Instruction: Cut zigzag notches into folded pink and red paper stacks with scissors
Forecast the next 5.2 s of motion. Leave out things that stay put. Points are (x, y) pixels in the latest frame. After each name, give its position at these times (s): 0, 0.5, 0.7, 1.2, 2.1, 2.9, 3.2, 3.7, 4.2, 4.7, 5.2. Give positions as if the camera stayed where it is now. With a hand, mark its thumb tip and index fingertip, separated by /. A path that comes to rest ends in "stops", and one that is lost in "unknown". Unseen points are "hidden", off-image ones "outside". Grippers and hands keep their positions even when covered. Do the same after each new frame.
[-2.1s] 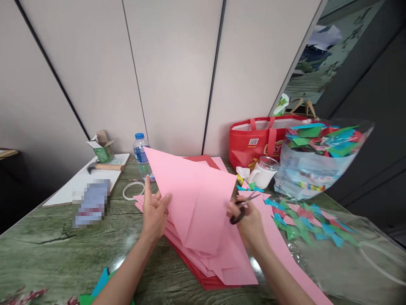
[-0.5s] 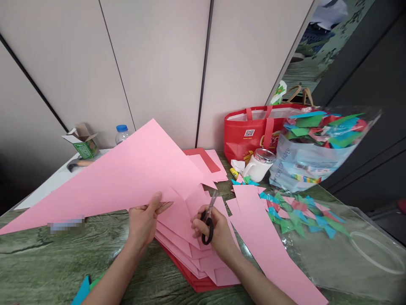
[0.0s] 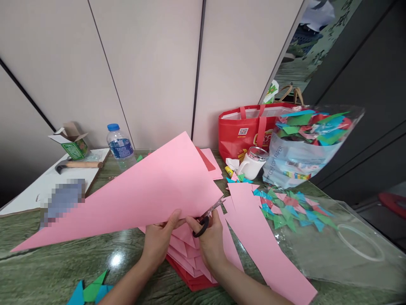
folded pink paper sheet: (149, 193) (142, 197) (145, 196) (108, 175) (133, 177) stops
black-handled scissors: (206, 218) (208, 215) (207, 216) (199, 224) (193, 231) stops
left hand: (179, 211)/(180, 206) (176, 207)/(176, 209) (175, 207)/(174, 206) (147, 191)/(143, 189) (165, 199)/(163, 201) (164, 199)/(162, 202) (164, 200)/(162, 202) stops
right hand: (188, 216)/(201, 205) (192, 214)/(201, 208) (192, 214)/(202, 211) (189, 241)/(189, 219) (189, 245)/(180, 233) (189, 246)/(181, 231) (188, 247)/(181, 231) (189, 247)/(182, 232) (188, 246)/(182, 232) (186, 245)/(182, 233) (186, 244)/(184, 234)

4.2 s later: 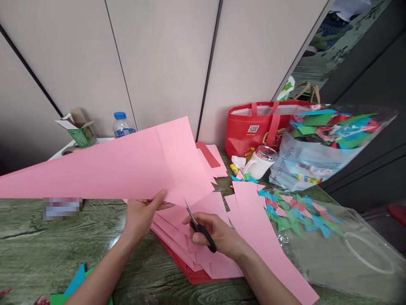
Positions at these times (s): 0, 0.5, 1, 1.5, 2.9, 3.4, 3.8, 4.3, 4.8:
folded pink paper sheet: (136, 166) (137, 166) (137, 166) (136, 165) (146, 169) (146, 169) (154, 171) stops
left hand: (167, 192)/(166, 192) (168, 191)/(167, 193) (168, 192)/(166, 191) (167, 191)/(167, 189) (174, 195)/(171, 198) (173, 196)/(171, 197) (177, 199)/(176, 196) (177, 200)/(177, 199) (178, 200)/(177, 199)
right hand: (191, 240)/(184, 225) (188, 238)/(184, 226) (188, 238)/(186, 228) (187, 239)/(186, 228) (186, 239)/(187, 225) (188, 233)/(188, 226) (185, 240)/(191, 226) (185, 235)/(193, 227) (185, 235)/(194, 229)

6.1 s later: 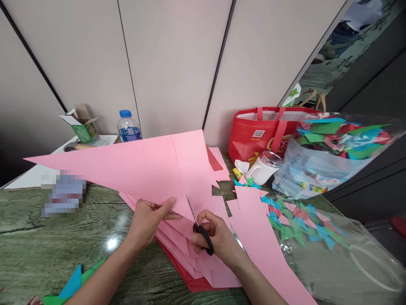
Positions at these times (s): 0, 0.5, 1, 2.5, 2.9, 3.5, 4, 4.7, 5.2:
folded pink paper sheet: (155, 169) (159, 169) (170, 177) (172, 178) (181, 183) (174, 179) stops
black-handled scissors: (198, 226) (198, 227) (204, 228) (204, 227) (206, 232) (204, 228) stops
left hand: (178, 200)/(177, 202) (179, 201)/(179, 199) (187, 208)/(187, 215) (188, 208)/(181, 222) (170, 193)/(173, 184) (176, 199)/(172, 181) (179, 203)/(176, 194) stops
right hand: (190, 237)/(200, 228) (189, 247)/(187, 220) (189, 240)/(188, 224) (188, 237)/(189, 228) (188, 237)/(190, 229) (188, 239)/(187, 222) (190, 237)/(188, 219) (191, 236)/(190, 225) (193, 236)/(189, 224)

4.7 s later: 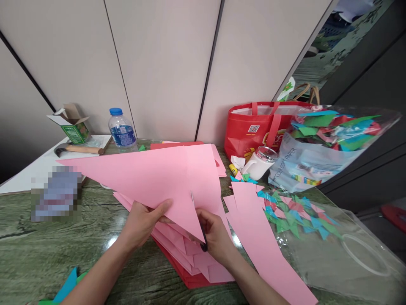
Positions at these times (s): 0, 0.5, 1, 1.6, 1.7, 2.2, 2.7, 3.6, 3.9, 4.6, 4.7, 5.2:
folded pink paper sheet: (167, 180) (168, 180) (174, 185) (174, 186) (174, 186) (174, 186) (176, 185) (177, 192) stops
black-handled scissors: (200, 224) (201, 225) (202, 223) (203, 221) (203, 221) (203, 221) (205, 225) (206, 217) stops
left hand: (173, 201)/(171, 193) (174, 201)/(171, 192) (176, 205)/(178, 197) (177, 206)/(178, 197) (177, 206)/(178, 198) (177, 207)/(178, 197) (163, 192)/(165, 185) (171, 199)/(169, 193) (171, 200)/(168, 191) (173, 200)/(172, 192) (174, 202)/(173, 195) (174, 202)/(173, 195)
right hand: (186, 235)/(185, 223) (189, 234)/(184, 222) (186, 231)/(186, 212) (186, 230)/(186, 214) (186, 231)/(186, 214) (188, 230)/(187, 218) (190, 228)/(188, 217) (189, 225)/(190, 210) (191, 224)/(190, 211) (190, 223)/(190, 209) (190, 222)/(191, 207) (192, 220)/(193, 209)

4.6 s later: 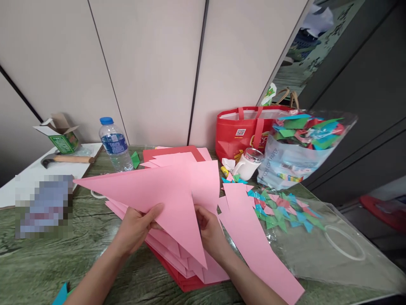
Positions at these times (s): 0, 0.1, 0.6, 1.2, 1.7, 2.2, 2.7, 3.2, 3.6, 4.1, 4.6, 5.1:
folded pink paper sheet: (170, 197) (172, 198) (172, 198) (173, 198) (172, 197) (175, 205) (175, 206) (175, 206) (175, 206) (175, 206) (178, 212) (178, 210)
black-handled scissors: (198, 220) (199, 220) (200, 218) (200, 218) (200, 219) (202, 216) stops
right hand: (183, 227)/(182, 213) (183, 226)/(184, 211) (185, 224)/(185, 213) (188, 223)/(187, 216) (187, 224)/(186, 213) (189, 225)/(188, 211) (189, 225)/(186, 211) (188, 224)/(186, 213) (189, 224)/(187, 215) (188, 222)/(187, 215) (192, 223)/(190, 208) (193, 223)/(191, 209)

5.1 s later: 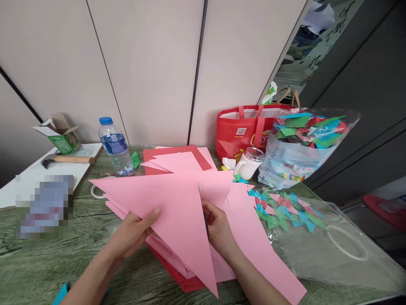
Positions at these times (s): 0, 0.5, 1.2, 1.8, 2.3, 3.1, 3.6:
folded pink paper sheet: (178, 210) (177, 212) (177, 213) (180, 215) (180, 216) (180, 219) (180, 219)
left hand: (160, 208)/(166, 200) (163, 204)/(163, 189) (164, 206)/(162, 192) (167, 208)/(167, 201) (167, 209)/(166, 205) (169, 212)/(168, 212) (169, 213)/(169, 209)

